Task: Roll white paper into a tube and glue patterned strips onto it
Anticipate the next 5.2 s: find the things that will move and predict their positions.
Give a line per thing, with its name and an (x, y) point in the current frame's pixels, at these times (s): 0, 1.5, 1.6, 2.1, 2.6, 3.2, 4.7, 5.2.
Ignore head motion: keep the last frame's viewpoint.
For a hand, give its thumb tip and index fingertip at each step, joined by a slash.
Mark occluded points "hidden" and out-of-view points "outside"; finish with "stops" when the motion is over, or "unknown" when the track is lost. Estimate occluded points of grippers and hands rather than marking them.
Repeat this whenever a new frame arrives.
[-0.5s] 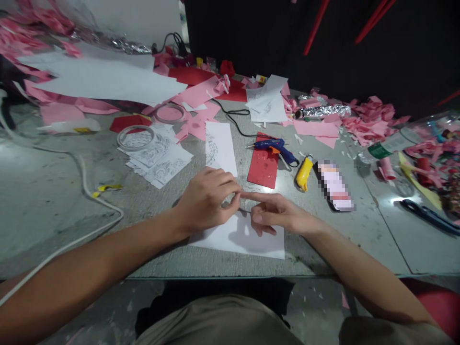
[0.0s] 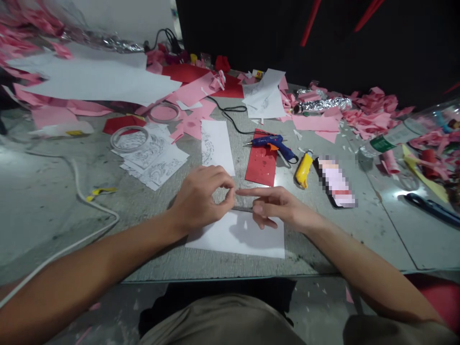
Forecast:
folded blank white paper: (239, 234) (239, 234) (239, 234) (239, 234) (239, 234) (239, 234) (242, 249) (233, 220)
left hand: (231, 188)/(232, 192) (247, 209)/(247, 211) (249, 211)/(247, 213) (246, 207)/(244, 211) (258, 256)/(226, 243) (84, 325)/(115, 321) (185, 276)/(203, 268) (222, 272)/(227, 253)
right hand: (253, 210)/(234, 193) (247, 214)/(244, 220) (247, 220)/(246, 223) (250, 223)/(261, 223) (245, 221)/(242, 222) (230, 318)/(199, 316) (283, 265)/(268, 259) (240, 280)/(229, 253)

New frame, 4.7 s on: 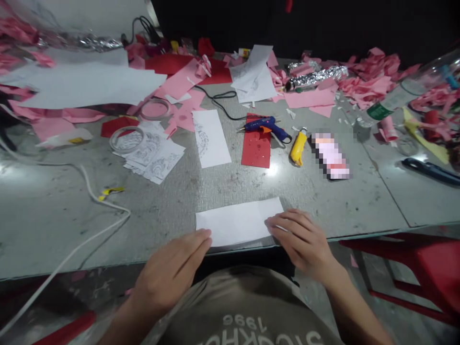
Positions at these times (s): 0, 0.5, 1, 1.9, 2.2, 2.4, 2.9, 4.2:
folded blank white paper: (240, 222) (230, 200) (238, 190) (233, 208) (232, 207) (233, 205) (234, 199) (224, 213)
blue hot glue gun: (264, 125) (264, 125) (264, 124) (317, 78) (317, 82) (311, 92) (301, 107) (280, 121)
left hand: (195, 251)/(210, 243) (228, 246)/(230, 231) (245, 220)/(249, 205) (256, 181)/(257, 167) (250, 176)/(252, 162) (248, 175)/(250, 161) (236, 163)/(245, 150) (214, 200)/(221, 184)
right hand: (281, 235)/(266, 231) (244, 250)/(231, 230) (275, 128)/(279, 133) (311, 93)/(314, 98) (307, 99)/(315, 100) (297, 105)/(305, 105) (286, 113)/(289, 125) (268, 130)/(275, 133)

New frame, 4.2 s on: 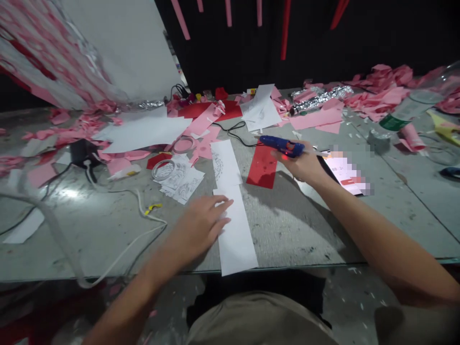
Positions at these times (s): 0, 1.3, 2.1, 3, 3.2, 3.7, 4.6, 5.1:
blue hot glue gun: (282, 146) hidden (274, 177) (269, 177) (268, 178) (265, 177) stops
left hand: (228, 218)/(234, 204) (228, 201)/(230, 203) (224, 198)/(230, 199) (218, 204)/(228, 204) stops

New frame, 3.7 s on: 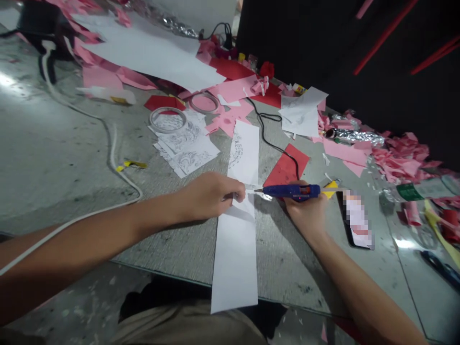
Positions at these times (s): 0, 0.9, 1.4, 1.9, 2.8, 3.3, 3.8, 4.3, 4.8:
blue hot glue gun: (293, 192) (292, 192) (292, 193) (292, 194) (293, 197) (293, 198) (295, 200) stops
right hand: (284, 192)/(285, 191) (286, 194)/(285, 195) (287, 195)/(284, 194) (288, 196)/(284, 197) (288, 199)/(284, 195) (289, 201)/(284, 196) (291, 202)/(285, 196) (291, 204)/(285, 197) (288, 203)/(286, 202)

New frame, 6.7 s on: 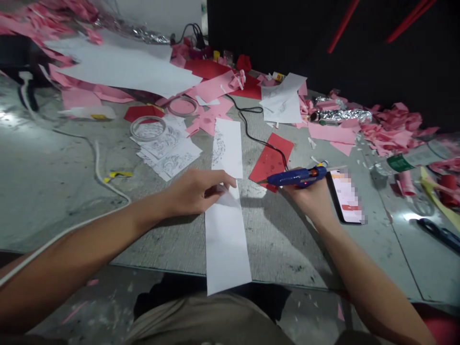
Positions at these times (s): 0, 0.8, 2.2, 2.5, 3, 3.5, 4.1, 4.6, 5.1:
blue hot glue gun: (298, 177) (295, 181) (274, 191) (274, 192) (275, 192) (277, 192) (278, 193) (277, 193) (281, 194)
left hand: (219, 193)/(230, 191) (225, 189)/(228, 177) (224, 193)/(232, 173) (224, 193)/(232, 174) (224, 194)/(232, 174) (223, 194)/(233, 175) stops
right hand: (282, 181)/(285, 184) (278, 183)/(279, 185) (275, 195)/(271, 192) (275, 194)/(271, 194) (275, 194)/(271, 192) (277, 195)/(273, 195) (278, 195)/(274, 196) stops

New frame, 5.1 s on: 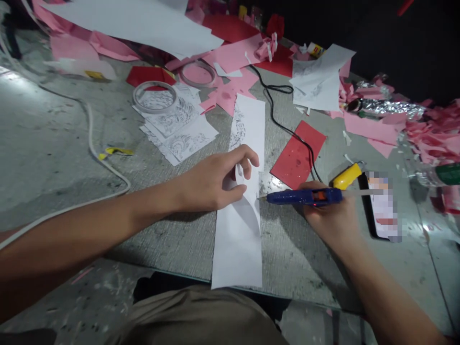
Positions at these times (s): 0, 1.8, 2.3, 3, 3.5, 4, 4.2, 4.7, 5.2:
folded blank white paper: (238, 227) (242, 228) (242, 227) (212, 229) (213, 227) (213, 212) (209, 215) (217, 200) (214, 198)
blue hot glue gun: (307, 196) (313, 202) (317, 195) (324, 186) (324, 184) (327, 184) (321, 188) (323, 191) (314, 198)
left hand: (241, 189)/(255, 172) (243, 190)/(255, 170) (253, 183)/(249, 173) (239, 176)/(253, 182) (214, 217)/(228, 226) (233, 271)/(222, 261) (222, 282)/(228, 261) (208, 244)/(207, 252) (211, 241)/(202, 249)
right hand: (305, 200)/(297, 198) (309, 201)/(303, 189) unknown

